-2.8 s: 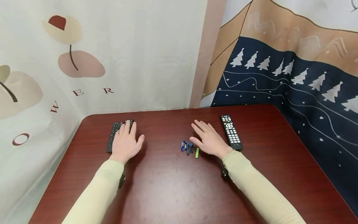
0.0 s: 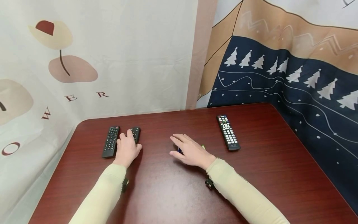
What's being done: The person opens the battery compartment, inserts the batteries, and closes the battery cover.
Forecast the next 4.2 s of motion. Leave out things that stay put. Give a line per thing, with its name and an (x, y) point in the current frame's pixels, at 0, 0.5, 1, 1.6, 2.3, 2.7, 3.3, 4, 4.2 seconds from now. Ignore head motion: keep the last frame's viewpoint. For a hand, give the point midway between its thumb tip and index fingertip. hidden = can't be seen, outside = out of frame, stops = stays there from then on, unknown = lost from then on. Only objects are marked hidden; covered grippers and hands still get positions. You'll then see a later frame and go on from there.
black remote control: (134, 138) (140, 134) (141, 136) (150, 134) (155, 131) (156, 130) (154, 129) (152, 126) (152, 127)
black battery cover: hidden hidden hidden (152, 149) (160, 145) (161, 145) (161, 144) (159, 139) (158, 140)
left hand: (128, 138) (132, 132) (139, 129) (146, 123) (152, 119) (153, 118) (151, 118) (148, 115) (146, 115)
right hand: (165, 145) (163, 145) (161, 144) (158, 144) (155, 142) (154, 142) stops

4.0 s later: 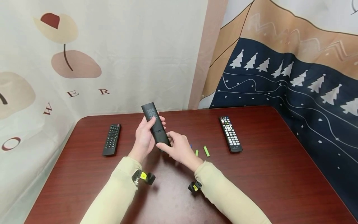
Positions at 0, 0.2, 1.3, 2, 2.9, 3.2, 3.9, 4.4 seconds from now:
black battery cover: (162, 139) (161, 140) (164, 140) (170, 135) (187, 133) (193, 132) (202, 133) (206, 133)
right hand: (156, 142) (155, 142) (158, 141) (167, 135) (185, 132) (191, 130) (202, 133) (205, 134)

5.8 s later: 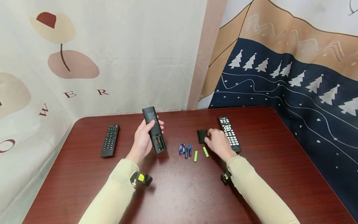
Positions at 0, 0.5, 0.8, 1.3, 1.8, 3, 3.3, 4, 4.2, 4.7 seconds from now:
green battery: (196, 156) (196, 156) (196, 156) (196, 156) (195, 156) (196, 155) (195, 154) (191, 153) (190, 153) (187, 152)
right hand: (202, 138) (198, 142) (194, 145) (190, 153) (189, 158) (189, 157) (189, 156) (185, 154) (184, 153) (181, 154)

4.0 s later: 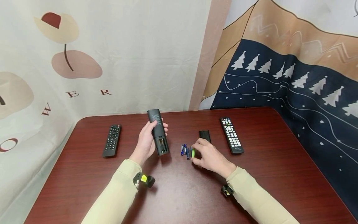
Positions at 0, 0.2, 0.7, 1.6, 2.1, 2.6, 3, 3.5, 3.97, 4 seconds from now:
black remote control: (158, 132) (159, 132) (159, 131) (161, 132) (163, 133) (164, 133) stops
green battery: (193, 154) (192, 154) (189, 153) (186, 153) (184, 152) (182, 152) (179, 152) (176, 151) stops
left hand: (154, 120) (155, 120) (155, 119) (157, 120) (160, 120) (160, 121) stops
right hand: (187, 154) (186, 154) (183, 154) (180, 153) (178, 153) (175, 153) (174, 152) (170, 152) stops

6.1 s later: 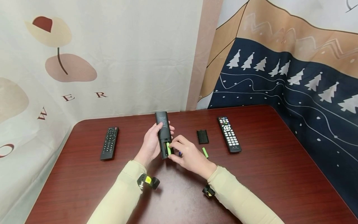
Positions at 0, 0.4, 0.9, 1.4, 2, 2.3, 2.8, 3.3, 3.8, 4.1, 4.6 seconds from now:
right hand: (164, 153) (164, 151) (164, 150) (165, 149) (166, 148) (168, 148) (175, 147) (182, 145) (188, 145) (192, 145) (196, 147)

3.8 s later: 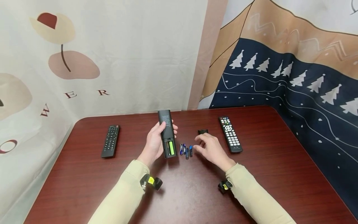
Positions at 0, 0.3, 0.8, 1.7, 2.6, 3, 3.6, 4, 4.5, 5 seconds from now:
green battery: hidden hidden hidden (204, 149) (201, 148) (198, 147) (194, 145) (192, 145) (190, 144) (187, 144)
right hand: (189, 144) (194, 144) (197, 146) (198, 150) (196, 149) (193, 148) (189, 146) (187, 145) (184, 145) (181, 145)

